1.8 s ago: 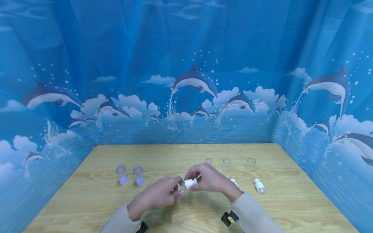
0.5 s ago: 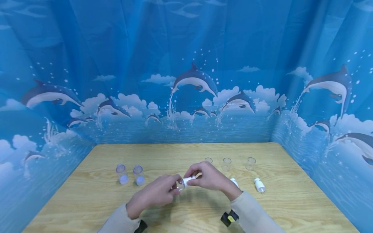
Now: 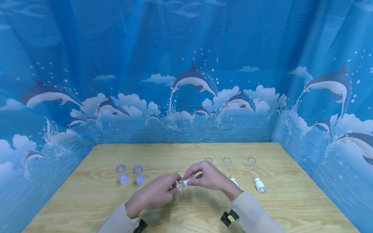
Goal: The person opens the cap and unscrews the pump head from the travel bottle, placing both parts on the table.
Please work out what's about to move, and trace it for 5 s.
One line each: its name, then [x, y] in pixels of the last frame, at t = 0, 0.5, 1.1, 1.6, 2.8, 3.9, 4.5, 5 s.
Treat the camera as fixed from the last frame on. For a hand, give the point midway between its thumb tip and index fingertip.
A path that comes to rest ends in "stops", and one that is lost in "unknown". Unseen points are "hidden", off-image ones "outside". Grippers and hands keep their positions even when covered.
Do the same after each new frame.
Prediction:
right hand: [184, 183] [185, 180] [183, 180] [184, 181] [185, 174] [186, 180] [185, 180] [185, 175]

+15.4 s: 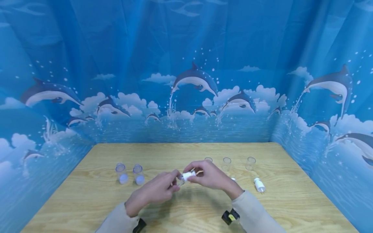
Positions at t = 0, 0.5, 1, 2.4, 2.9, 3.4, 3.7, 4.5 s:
white pump head: [189, 175] [189, 175] [188, 176] [189, 174] [192, 172] [196, 172] [203, 169] [211, 166]
right hand: [185, 178] [184, 177] [184, 173] [185, 177] [188, 175] [191, 174] [198, 172] [208, 169]

